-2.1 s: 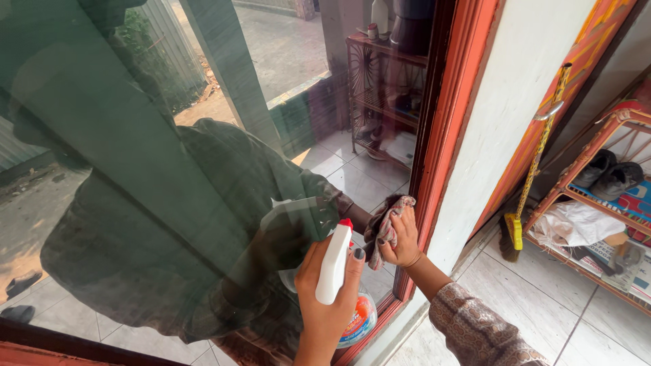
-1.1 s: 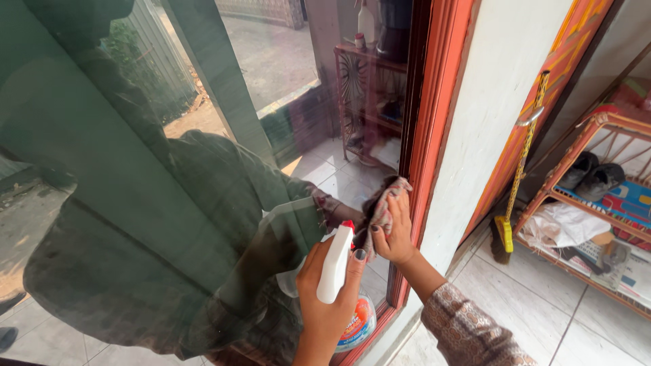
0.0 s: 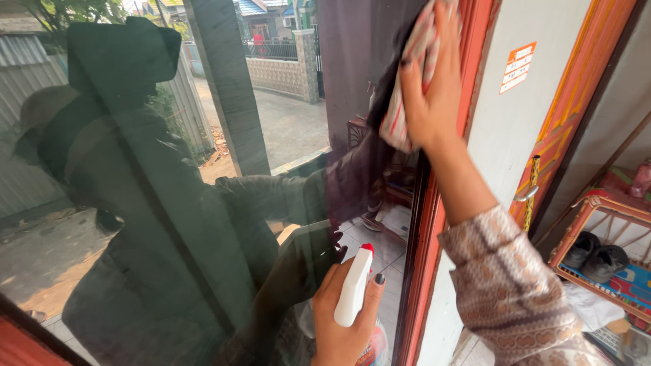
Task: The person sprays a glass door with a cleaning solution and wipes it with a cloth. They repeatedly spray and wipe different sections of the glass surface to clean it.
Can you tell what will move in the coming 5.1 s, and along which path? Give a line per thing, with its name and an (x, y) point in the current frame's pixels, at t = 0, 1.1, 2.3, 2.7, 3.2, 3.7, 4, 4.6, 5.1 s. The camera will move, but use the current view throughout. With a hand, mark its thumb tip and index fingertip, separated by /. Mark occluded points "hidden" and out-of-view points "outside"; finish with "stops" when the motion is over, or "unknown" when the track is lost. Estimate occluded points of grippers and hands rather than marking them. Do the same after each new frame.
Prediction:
spray bottle with white head and red nozzle: (352, 297) (340, 300) (342, 307) (345, 309) (348, 312) (341, 313) (332, 311) (333, 316) (338, 321)
beige cloth with red stripes: (417, 73) (418, 51) hidden (408, 60) (358, 165) (419, 79) (341, 77) (389, 47) (421, 52)
left hand: (378, 278)/(367, 259) (366, 280)/(354, 256) (369, 288)/(357, 262) (373, 291)/(361, 263) (374, 294)/(363, 267) (369, 292)/(357, 269) (360, 290)/(349, 265) (360, 294)/(348, 267) (364, 299)/(353, 271)
right hand: (409, 63)/(439, 16) (411, 34)/outside unknown

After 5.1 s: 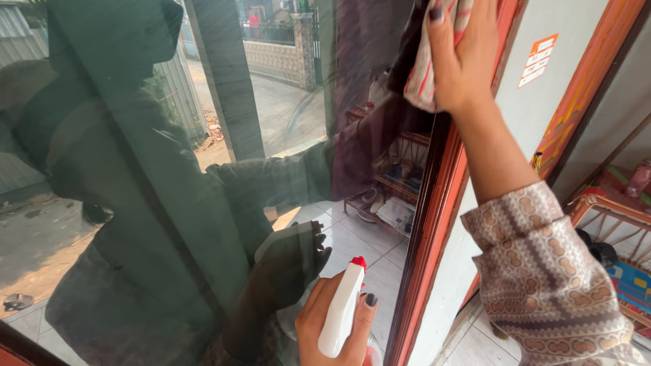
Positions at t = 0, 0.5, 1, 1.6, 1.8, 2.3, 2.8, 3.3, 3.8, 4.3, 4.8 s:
spray bottle with white head and red nozzle: (339, 320) (363, 321) (366, 330) (347, 327) (347, 326) (348, 328) (330, 332) (337, 330) (339, 331) (331, 332) (329, 337)
beige cloth with red stripes: (434, 41) (431, 168) (412, 238) (411, 136) (383, 164) (421, 145) (398, 96) (319, 162) (413, 88) (410, 110) (366, 197)
left hand: (367, 298)/(355, 269) (394, 302)/(383, 278) (395, 310)/(386, 286) (375, 304)/(364, 285) (376, 301)/(364, 283) (376, 307)/(364, 283) (358, 308)/(346, 280) (366, 305)/(354, 278) (366, 309)/(354, 281) (360, 309)/(347, 286) (359, 312)/(348, 296)
right hand: (437, 17)/outside (424, 171)/(448, 135) (406, 247)/(419, 215) (398, 141)/(423, 96) (371, 180)/(387, 133) (415, 145)/(437, 100) (394, 78)/(417, 36) (313, 189)/(308, 133) (414, 69)/(416, 45) (406, 95)/(432, 55) (354, 222)/(366, 174)

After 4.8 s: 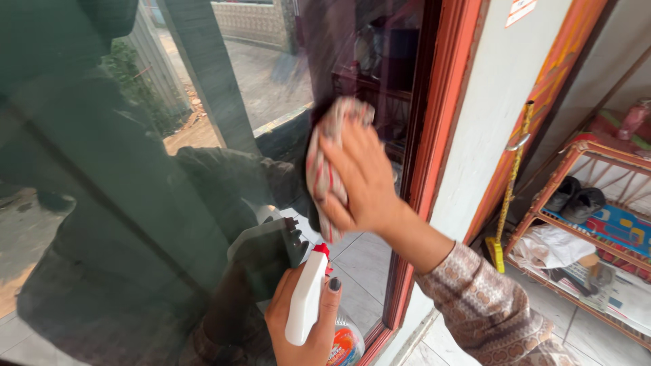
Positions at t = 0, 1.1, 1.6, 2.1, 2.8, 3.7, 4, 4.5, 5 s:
spray bottle with white head and red nozzle: (305, 307) (340, 310) (341, 312) (330, 310) (329, 313) (304, 327) (317, 322) (325, 319) (307, 322)
beige cloth with red stripes: (334, 163) (395, 192) (388, 237) (375, 195) (383, 222) (323, 202) (368, 132) (392, 166) (387, 173)
left hand: (334, 280)/(323, 265) (366, 290)/(356, 273) (365, 294)/(356, 274) (355, 289)/(344, 271) (354, 292)/(342, 273) (331, 299)/(318, 280) (343, 297)/(330, 273) (350, 296)/(338, 273) (333, 298)/(322, 282)
right hand: (324, 190)/(331, 138) (391, 198)/(407, 163) (383, 241)/(400, 214) (365, 205)/(382, 168) (375, 226)/(391, 194) (314, 226)/(319, 180) (359, 145)/(372, 90) (388, 169)/(406, 129) (381, 177)/(401, 140)

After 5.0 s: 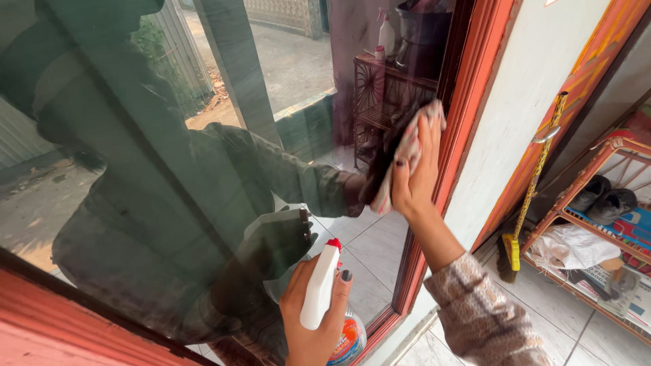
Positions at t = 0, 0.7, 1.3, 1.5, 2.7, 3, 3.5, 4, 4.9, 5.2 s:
spray bottle with white head and red nozzle: (318, 296) (328, 294) (339, 299) (341, 301) (326, 301) (329, 303) (319, 313) (304, 325) (342, 312) (357, 313)
beige cloth with red stripes: (407, 155) (369, 204) (415, 166) (408, 199) (368, 198) (376, 231) (401, 165) (327, 232) (415, 172) (401, 231)
left hand: (346, 275)/(335, 259) (356, 274)/(345, 256) (364, 278)/(353, 258) (365, 281)/(356, 263) (352, 278)/(341, 260) (355, 281)/(343, 260) (344, 289)/(333, 271) (330, 295)/(319, 278) (366, 291)/(357, 274) (379, 296)/(370, 278)
right hand: (401, 159)/(424, 120) (363, 218)/(366, 185) (407, 174)/(427, 136) (402, 207)/(419, 174) (357, 218)/(370, 180) (368, 241)/(374, 216) (393, 175)/(413, 137) (322, 253)/(315, 225) (405, 183)/(426, 141) (395, 239)/(412, 210)

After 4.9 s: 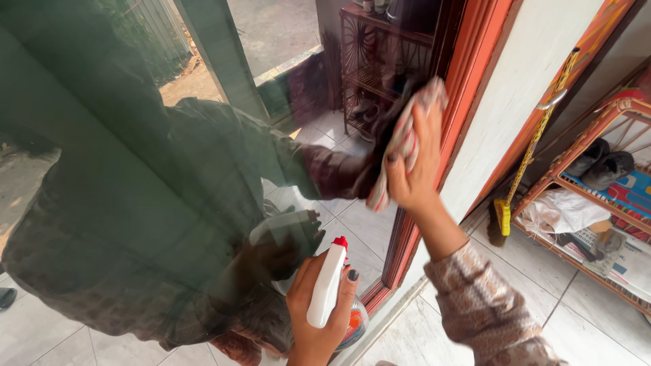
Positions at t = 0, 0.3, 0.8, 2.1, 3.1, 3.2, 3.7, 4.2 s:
spray bottle with white head and red nozzle: (325, 294) (342, 292) (338, 298) (314, 320) (316, 305) (319, 297) (317, 290) (307, 291)
beige cloth with red stripes: (406, 140) (390, 203) (386, 218) (379, 186) (370, 151) (385, 132) (393, 174) (417, 87)
left hand: (351, 271)/(342, 253) (366, 275)/(356, 256) (361, 278)/(351, 259) (337, 295)/(326, 276) (346, 275)/(332, 252) (350, 269)/(336, 247) (346, 263)/(331, 239) (335, 262)/(322, 239)
right hand: (395, 153)/(419, 105) (384, 212)/(403, 181) (381, 225)/(399, 198) (365, 201)/(387, 161) (357, 172)/(366, 120) (373, 146)/(390, 87) (388, 174)/(411, 139) (406, 89)/(440, 33)

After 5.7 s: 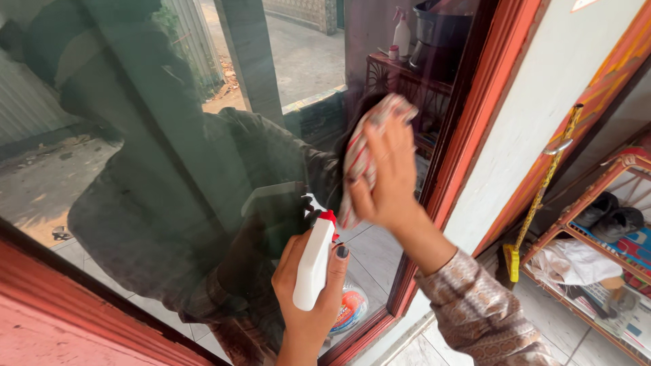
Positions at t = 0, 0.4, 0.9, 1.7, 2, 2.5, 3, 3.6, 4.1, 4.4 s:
spray bottle with white head and red nozzle: (312, 274) (319, 277) (321, 259) (291, 268) (316, 266) (310, 272) (288, 286) (297, 297) (297, 297) (291, 300)
beige cloth with red stripes: (368, 157) (360, 202) (437, 85) (314, 109) (408, 6) outside (352, 9) (288, 109) (460, 73) (467, 91)
left hand: (342, 246)/(328, 225) (349, 249)/(335, 229) (353, 231)/(336, 207) (328, 239)/(313, 217) (348, 241)/(336, 218) (344, 246)/(331, 221) (320, 256)/(308, 234) (330, 271)/(319, 247) (332, 274)/(321, 253) (325, 279)/(315, 256)
right hand: (356, 173)/(372, 128) (353, 221)/(350, 192) (424, 84)/(457, 32) (306, 141)/(297, 77) outside outside outside (285, 143)/(279, 77) (454, 74)/(490, 22) (469, 76)/(505, 40)

